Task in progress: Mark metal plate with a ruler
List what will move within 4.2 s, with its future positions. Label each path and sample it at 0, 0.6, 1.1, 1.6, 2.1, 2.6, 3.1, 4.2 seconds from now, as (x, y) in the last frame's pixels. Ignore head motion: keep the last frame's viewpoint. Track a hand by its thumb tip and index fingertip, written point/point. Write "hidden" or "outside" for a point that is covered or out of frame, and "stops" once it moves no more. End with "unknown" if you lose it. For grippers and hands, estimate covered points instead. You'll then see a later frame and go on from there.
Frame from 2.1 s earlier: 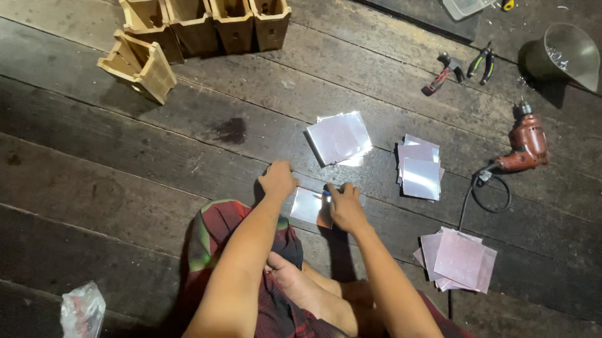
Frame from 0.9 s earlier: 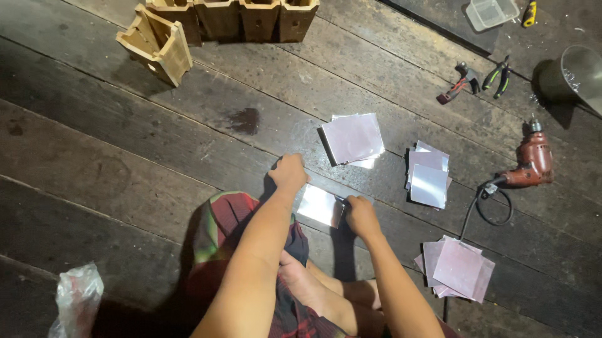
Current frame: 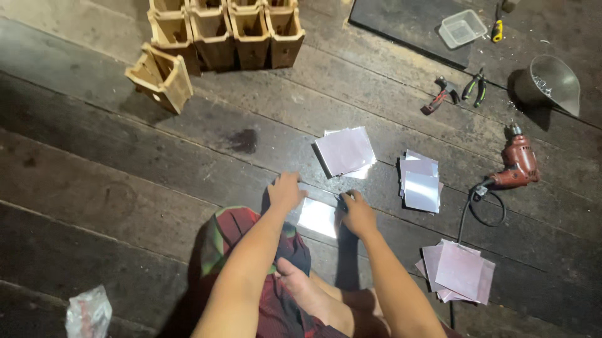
steel ruler: (322, 195) (396, 225) (388, 229) (359, 222) (331, 204) (327, 200) (326, 198) (328, 195)
blue pen: (342, 202) (407, 239) (399, 244) (372, 228) (340, 213) (340, 209) (341, 206) (318, 200)
left hand: (306, 193)/(299, 179) (316, 242)/(324, 214) (307, 227)/(305, 193) (313, 226)/(317, 194) (309, 226)/(308, 191) (306, 227)/(308, 185) (304, 191)/(304, 187) (301, 185)/(301, 180)
right hand: (341, 214)/(344, 194) (394, 241)/(404, 239) (386, 246)/(397, 243) (362, 238)/(373, 226) (341, 221)/(342, 210) (340, 215)/(342, 205) (344, 212)/(341, 199) (322, 205)/(318, 205)

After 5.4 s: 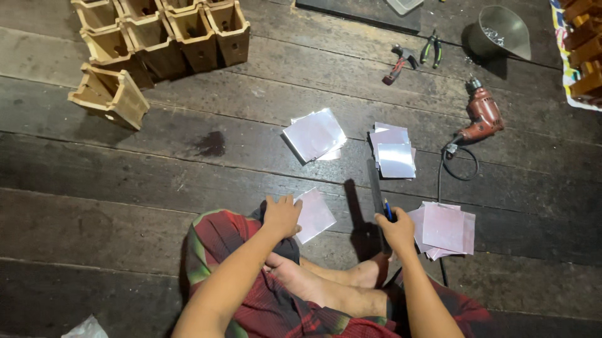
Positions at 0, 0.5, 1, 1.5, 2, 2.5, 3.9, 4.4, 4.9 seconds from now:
steel ruler: (378, 201) (351, 196) (335, 191) (305, 190) (303, 187) (302, 182) (303, 181) (304, 181) (307, 185)
blue pen: (388, 211) (363, 204) (346, 196) (320, 193) (316, 188) (316, 187) (315, 190) (314, 188) (324, 182)
square metal plate: (310, 215) (304, 204) (302, 199) stops
left hand: (300, 229)/(298, 202) (304, 226)/(293, 199) (306, 217)/(292, 189) (288, 211)/(279, 183) (289, 205)/(281, 182) (292, 196)/(285, 177) (269, 172)/(275, 173) (271, 173)/(277, 174) (278, 182)/(277, 169)
right hand: (376, 215)/(385, 213) (352, 211)/(362, 206) (336, 204)/(347, 194) (325, 201)/(319, 189) (322, 194)/(316, 184) (318, 191)/(319, 185) (320, 194)/(317, 193) (319, 194)/(317, 191) (331, 196)/(323, 183)

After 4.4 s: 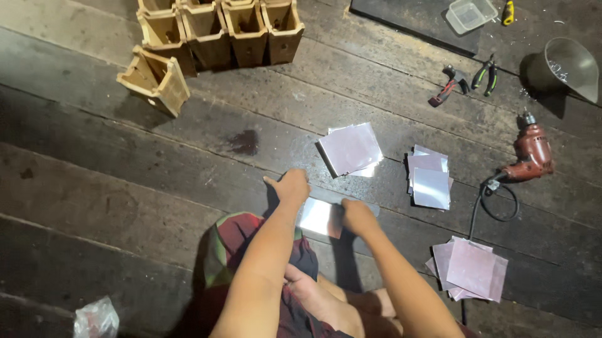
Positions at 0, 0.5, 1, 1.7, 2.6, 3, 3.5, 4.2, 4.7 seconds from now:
steel ruler: (334, 197) (336, 202) (433, 238) (400, 223) (384, 222) (382, 220) (352, 210) (346, 206) (341, 203)
blue pen: (341, 205) (354, 202) (439, 253) (411, 236) (396, 235) (394, 232) (366, 214) (356, 215) (356, 211)
square metal plate: (322, 214) (322, 214) (329, 223) (337, 227) (334, 217) stops
left hand: (302, 184)/(307, 186) (306, 194)/(308, 180) (311, 229)/(325, 205) (331, 242)/(321, 210) (343, 247)/(336, 205) (341, 228)/(336, 204) (329, 226)/(315, 193) (334, 225)/(324, 196) (321, 198)/(321, 191)
right hand: (347, 212)/(344, 209) (359, 217)/(353, 203) (420, 252)/(435, 247) (395, 237)/(406, 232) (382, 239)/(392, 234) (380, 237)/(390, 232) (365, 225)/(367, 211) (358, 221)/(357, 209) (358, 216)/(357, 205)

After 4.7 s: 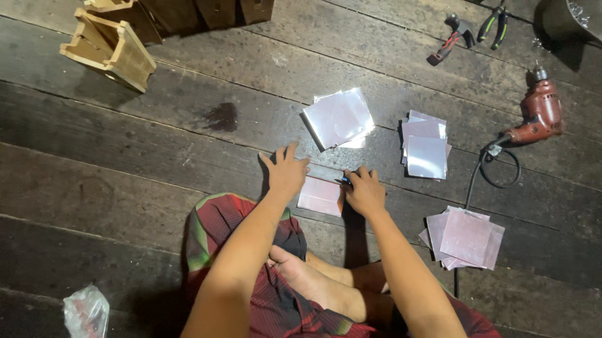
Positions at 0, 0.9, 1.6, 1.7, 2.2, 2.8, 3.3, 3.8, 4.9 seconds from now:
steel ruler: (328, 175) (335, 174) (326, 173) (324, 171) (328, 173) (331, 172) (327, 173) (327, 174) (274, 153)
blue pen: (345, 182) (308, 172) (339, 179) (320, 176) (346, 184) (306, 171) (348, 182) (392, 209) (398, 225)
left hand: (307, 171)/(308, 163) (297, 160)/(300, 157) (297, 161)/(300, 159) (298, 162)/(300, 159) (299, 164)/(299, 160) (294, 156)/(297, 157) (300, 164)/(296, 155) (297, 166)/(299, 161) (237, 160)/(236, 146)
right hand: (346, 187)/(346, 176) (318, 174)/(313, 176) (345, 185)/(344, 186) (329, 178)/(328, 182) (357, 185)/(358, 190) (312, 172)/(312, 178) (354, 181)/(355, 185) (387, 214)/(394, 206) (326, 232)/(335, 183)

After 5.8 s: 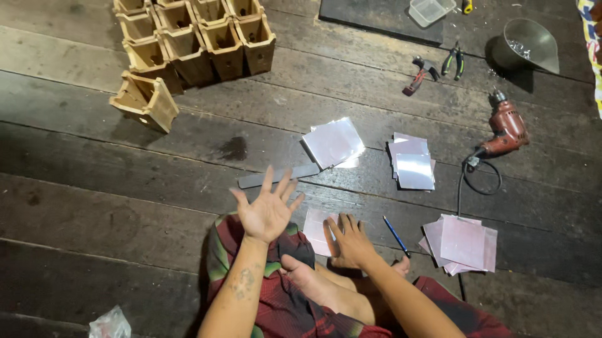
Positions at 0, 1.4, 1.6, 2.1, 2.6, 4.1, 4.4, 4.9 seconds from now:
steel ruler: (278, 176) (278, 176) (278, 176) (278, 176) (278, 176) (328, 186) (360, 192) (326, 200)
blue pen: (396, 236) (396, 236) (396, 236) (392, 232) (402, 227) (352, 210) (374, 208) (343, 201)
square metal plate: (333, 143) (333, 143) (333, 143) (336, 140) (341, 181) (324, 207) stops
left hand: (230, 190)/(271, 165) (241, 310)/(238, 272) (306, 204)/(291, 167) (342, 166)/(324, 126) (335, 208)/(343, 164) (328, 203)/(316, 164) (324, 199)/(302, 158) (313, 195)/(312, 178)
right hand: (333, 263)/(329, 219) (406, 233)/(416, 223) (396, 244)/(406, 231) (395, 243)/(397, 240) (403, 239)/(404, 236) (330, 221)/(341, 195) (357, 220)/(367, 202) (342, 214)/(343, 201)

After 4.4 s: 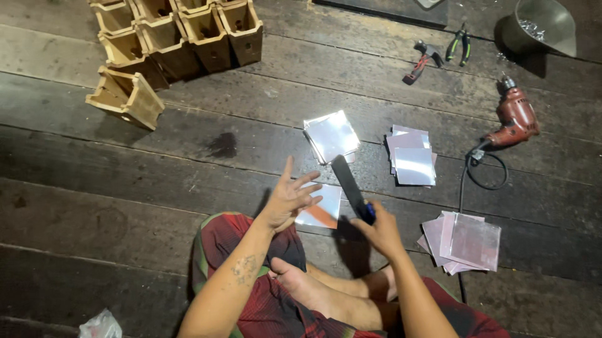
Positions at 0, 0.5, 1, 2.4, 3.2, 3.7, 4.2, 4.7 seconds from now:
steel ruler: (354, 193) (319, 200) (323, 189) (323, 190) (382, 201) (389, 204) (350, 206) (359, 209)
blue pen: (370, 209) (338, 201) (339, 193) (344, 204) (397, 209) (402, 214) (371, 212) (376, 213)
square metal plate: (318, 206) (318, 206) (318, 206) (318, 206) (319, 205) (333, 220) (322, 214) (322, 210)
left hand: (315, 202)/(293, 157) (307, 195)/(306, 176) (306, 191)/(307, 187) (304, 187)/(303, 179) (301, 205)/(304, 177) (317, 240)/(332, 213) (316, 230)/(313, 198) (315, 223)/(311, 194)
right hand: (352, 222)/(363, 203) (337, 214)/(339, 200) (338, 201)/(339, 189) (355, 208)/(348, 206) (386, 220)/(395, 207) (389, 227)/(402, 215) (366, 225)/(370, 206) (370, 227)/(376, 209)

